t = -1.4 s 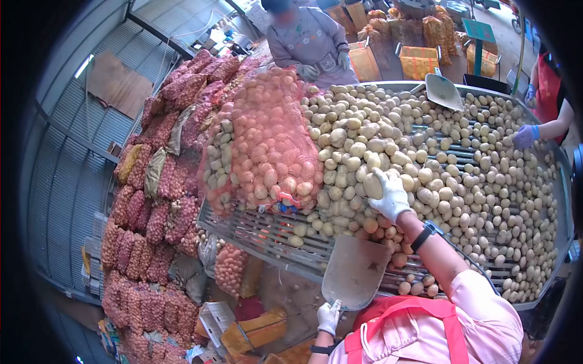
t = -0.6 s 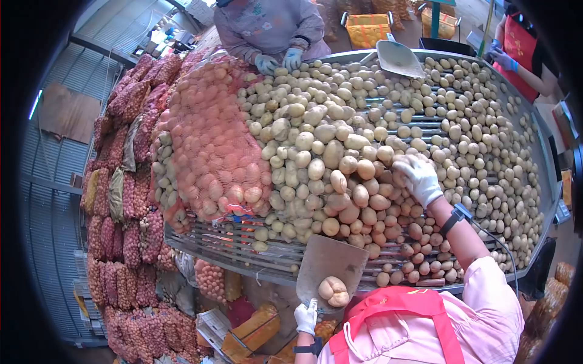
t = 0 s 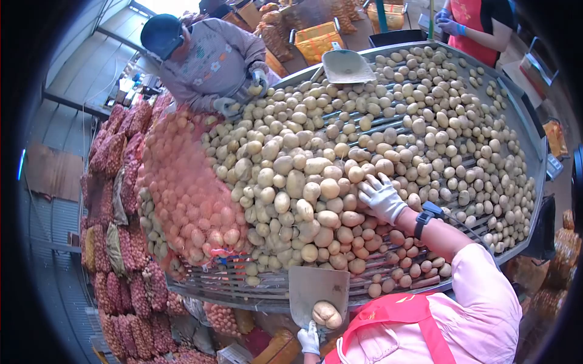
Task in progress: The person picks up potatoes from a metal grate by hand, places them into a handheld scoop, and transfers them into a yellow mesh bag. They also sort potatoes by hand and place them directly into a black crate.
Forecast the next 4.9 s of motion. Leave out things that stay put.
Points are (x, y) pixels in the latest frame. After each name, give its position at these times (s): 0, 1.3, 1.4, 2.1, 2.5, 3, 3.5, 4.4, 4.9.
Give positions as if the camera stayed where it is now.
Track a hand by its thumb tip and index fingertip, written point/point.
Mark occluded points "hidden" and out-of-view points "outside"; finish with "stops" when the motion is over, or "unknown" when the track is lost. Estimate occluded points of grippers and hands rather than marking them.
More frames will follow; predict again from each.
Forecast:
metal scoop: (318, 296) (313, 298) (313, 298) (309, 300) (314, 298) (319, 294) (337, 294) (337, 293) (331, 306)
cracked lumpy potato: (326, 315) (326, 315) (326, 315) (323, 316) (326, 315) (329, 313) (344, 314) (343, 316) (341, 324)
large oval potato: hidden hidden hidden hidden hidden hidden hidden (345, 260) (328, 303)
left hand: (312, 321)/(315, 331) (314, 320)/(319, 332) (314, 320)/(319, 333) (314, 323)/(316, 331) (314, 321)/(319, 331) (314, 319)/(321, 331) (330, 322)/(335, 332) (328, 321)/(333, 331) (327, 335)/(333, 344)
right hand: (369, 207)/(360, 193) (405, 188)/(410, 169) (376, 197)/(376, 176) (316, 233)/(313, 217) (352, 220)/(349, 214) (409, 198)/(405, 195) (339, 201)/(334, 196) (342, 260)/(336, 253) (344, 243)/(341, 229)

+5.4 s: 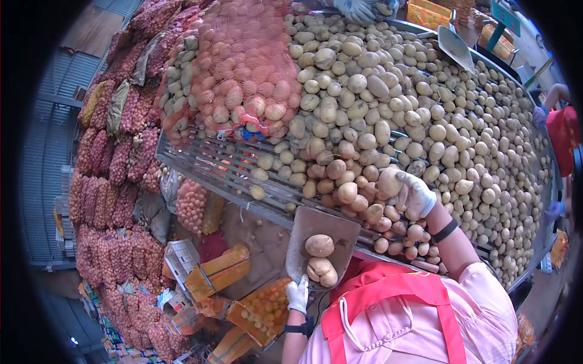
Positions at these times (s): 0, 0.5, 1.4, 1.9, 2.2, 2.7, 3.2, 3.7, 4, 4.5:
metal scoop: (322, 246) (322, 246) (326, 243) (325, 243) (326, 244) (317, 258) (241, 303) (222, 353) (219, 341) (207, 301)
cracked lumpy potato: (322, 271) (323, 271) (325, 271) (324, 270) (325, 270) (318, 285) (250, 318) (233, 358) (227, 347) (199, 302)
large oval potato: (319, 245) (319, 245) (322, 245) (320, 245) (320, 244) (310, 259) (232, 306) (219, 354) (214, 342) (191, 299)
round potato with dark spot: (390, 182) (403, 201) (347, 242) (344, 239) (342, 235) (330, 248) (233, 291) (214, 343) (210, 330) (196, 285)
pair of potatoes: hidden hidden hidden (373, 215) (386, 224) (370, 242) (289, 278) (229, 332) hidden hidden
left hand: (304, 275)/(306, 287) (306, 275)/(306, 287) (308, 274)/(306, 288) (309, 274)/(307, 287) (309, 274)/(310, 284) (302, 290)/(307, 300) (247, 330)/(255, 329) outside (229, 357)/(234, 355) (196, 311)/(198, 310)
right hand: (400, 172)/(381, 173) (417, 182)/(389, 172) (348, 202)/(339, 185) (376, 227)/(368, 216) (385, 210)/(370, 213) (379, 232)/(353, 223) (280, 264)/(276, 264) (223, 323)/(227, 318) (238, 287)/(242, 288) (262, 270)/(264, 272)

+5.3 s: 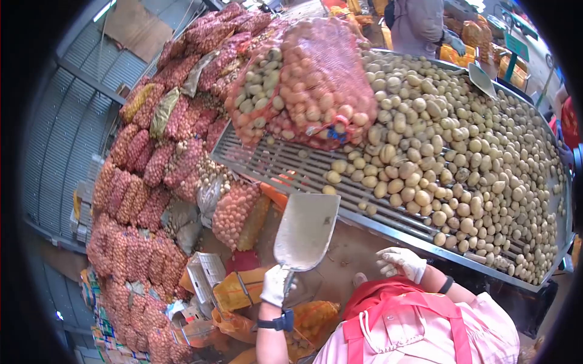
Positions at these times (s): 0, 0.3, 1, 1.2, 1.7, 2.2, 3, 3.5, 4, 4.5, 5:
metal scoop: (306, 230) (290, 196) (302, 165) stops
large round potato: hidden hidden hidden hidden (358, 153) (374, 156) (314, 249) hidden hidden hidden hidden
left hand: (286, 267)/(291, 269) (289, 215)/(297, 218) (335, 172)/(331, 164) (345, 170)/(344, 159) (359, 160)/(359, 144) (379, 163)/(374, 145) (315, 243)/(313, 241) (270, 311)/(274, 316) (381, 155)/(370, 152) (387, 151)/(365, 142) (403, 162)/(387, 146)
right hand: (385, 255)/(379, 255) (454, 231)/(447, 229) (475, 216)/(468, 215) (474, 204)/(468, 204) (469, 196)/(463, 197) (466, 197)/(458, 199) (448, 199)/(439, 203) (437, 203)/(429, 207) (475, 213)/(467, 212) (472, 210)/(464, 211) (464, 200)/(457, 201)

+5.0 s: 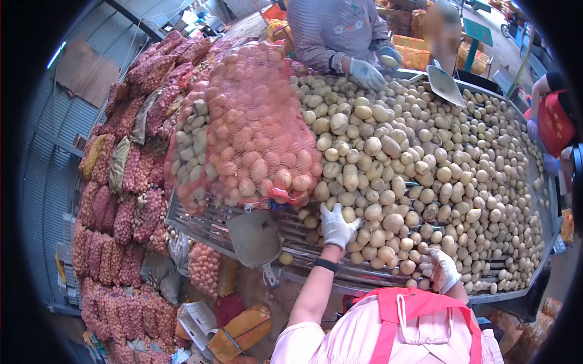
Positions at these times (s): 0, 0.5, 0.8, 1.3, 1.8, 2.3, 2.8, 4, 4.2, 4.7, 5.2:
handful of long potatoes: (344, 215) (382, 227) (420, 239) (435, 245) (422, 247) (440, 250) (441, 250) (437, 245) (438, 243) (435, 243) (432, 236)
left hand: (359, 220)/(339, 204) (394, 243)/(380, 220) (424, 260)/(425, 235) (331, 220)/(318, 206) (395, 226)/(392, 207) (340, 177)/(337, 162) (360, 165)/(351, 149) (345, 122)/(344, 107) (344, 122)/(344, 109) (341, 124)/(342, 110) (344, 126)/(340, 111)
right hand: (433, 250)/(425, 250) (425, 238)/(413, 234) (433, 232)/(415, 228) (447, 235)/(431, 234) (436, 233)/(416, 230) (461, 238)/(434, 232) (461, 240)/(435, 233) (458, 233)/(431, 230) (459, 231)/(431, 227) (456, 232)/(430, 228) (449, 226)/(426, 222)

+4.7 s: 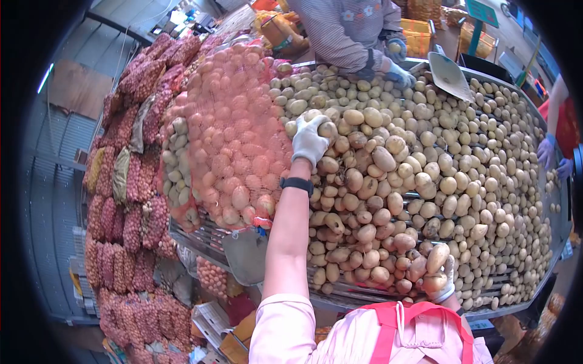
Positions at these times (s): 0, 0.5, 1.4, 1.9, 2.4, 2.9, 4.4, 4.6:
handful of long potatoes: (433, 268) (429, 263) (434, 250) (372, 236) (348, 238) (361, 251) outside outside
handful of round potatoes: (320, 124) (321, 127) (338, 190) (313, 239) (328, 233) (333, 248) outside hidden
left hand: (326, 136)/(327, 120) (330, 140)/(323, 122) (344, 200)/(343, 174) (322, 240)/(316, 225) (338, 242)/(335, 224) (342, 252)/(337, 231) outside outside
right hand: (456, 259)/(429, 250) (449, 253)/(424, 247) (457, 240)/(435, 228) (381, 220)/(361, 222) (345, 227)/(343, 225) (364, 237)/(356, 242) outside outside

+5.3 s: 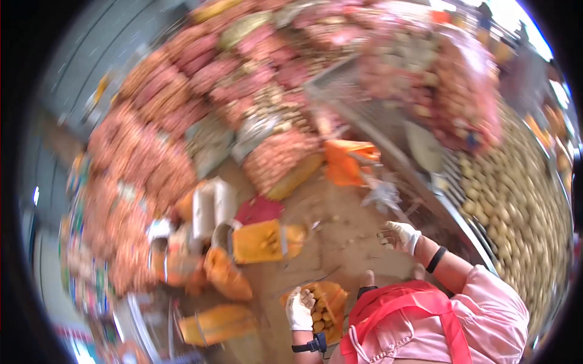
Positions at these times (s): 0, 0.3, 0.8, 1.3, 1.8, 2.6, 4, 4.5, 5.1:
small oblong potato: hidden hidden hidden hidden (485, 203) (493, 222) hidden hidden hidden
two oval potatoes: hidden hidden hidden hidden hidden hidden (524, 213) (498, 218) (500, 218)
left hand: (293, 294)/(298, 288) (382, 243)/(384, 239) (468, 230)/(466, 228) (462, 220)/(460, 219) (471, 213)/(470, 212) (491, 209)/(495, 218) (510, 214)/(512, 221) (494, 199)/(500, 210) (494, 198)/(505, 210)
right hand: (386, 224)/(380, 228) (473, 243)/(468, 243) (507, 213)/(509, 206) (494, 216)/(495, 212) (490, 197)/(484, 198) (519, 221)/(523, 212) (524, 217)/(526, 207) (522, 218)/(524, 212) (523, 219)/(516, 217)

